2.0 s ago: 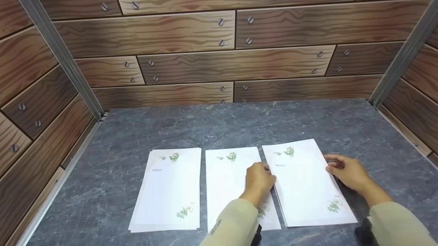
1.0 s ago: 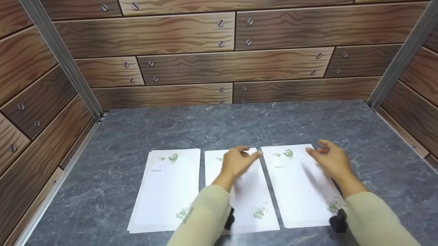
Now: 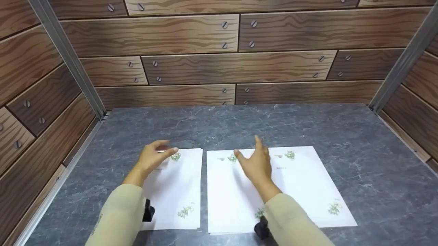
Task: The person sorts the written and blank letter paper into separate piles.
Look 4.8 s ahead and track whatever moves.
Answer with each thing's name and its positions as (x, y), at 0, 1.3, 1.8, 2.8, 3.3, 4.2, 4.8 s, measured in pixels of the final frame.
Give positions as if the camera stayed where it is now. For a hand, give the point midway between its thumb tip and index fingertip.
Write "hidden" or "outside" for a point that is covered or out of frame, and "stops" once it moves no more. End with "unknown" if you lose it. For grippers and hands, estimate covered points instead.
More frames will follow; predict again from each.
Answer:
written floral letter sheet: (172, 188) (169, 187) (169, 187) (170, 187) (170, 184) (167, 180) (181, 168)
left hand: (180, 148) (151, 170) (152, 173) (153, 177) (155, 178) (152, 172) (165, 163)
right hand: (252, 146) (209, 168) (207, 169) (205, 170) (207, 173) (206, 168) (220, 158)

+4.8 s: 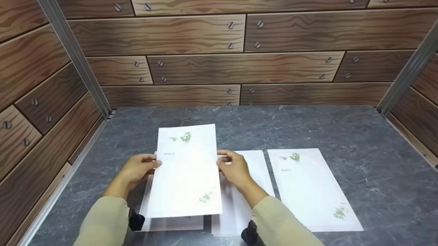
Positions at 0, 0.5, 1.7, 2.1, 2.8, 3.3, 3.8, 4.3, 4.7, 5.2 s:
written floral letter sheet: (186, 169) (218, 167) (292, 177) (304, 180) (311, 187) stops
left hand: (169, 163) (196, 159) (263, 164) (273, 169) (279, 178) (282, 179) (284, 180) (277, 169) (251, 152) (202, 146)
right hand: (224, 159) (251, 155) (317, 163) (328, 166) (332, 172) (335, 173) (336, 174) (336, 167) (320, 150) (278, 145)

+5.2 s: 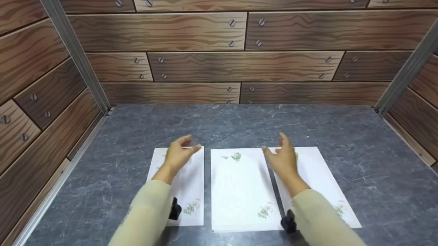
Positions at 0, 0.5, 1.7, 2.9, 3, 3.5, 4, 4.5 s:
written floral letter sheet: (182, 184) (182, 184) (182, 184) (174, 186) stops
left hand: (202, 144) (165, 152) (156, 170) (157, 172) (157, 172) (157, 173) (156, 175) (161, 175)
right hand: (277, 143) (232, 154) (206, 169) stops

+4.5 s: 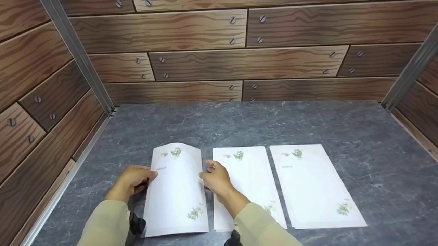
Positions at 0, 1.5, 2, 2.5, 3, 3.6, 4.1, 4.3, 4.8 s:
written floral letter sheet: (177, 187) (195, 161) (196, 160) (225, 156) (259, 158) (293, 166) (309, 173) (314, 175) (315, 182)
blank floral letter sheet: (246, 186) (260, 172) (242, 180) stops
left hand: (164, 174) (178, 148) (182, 147) (201, 151) (233, 156) (266, 164) (281, 172) (287, 175) (289, 180)
right hand: (210, 170) (232, 150) (234, 151) (260, 147) (291, 149) (323, 155) (337, 162) (342, 164) (343, 168)

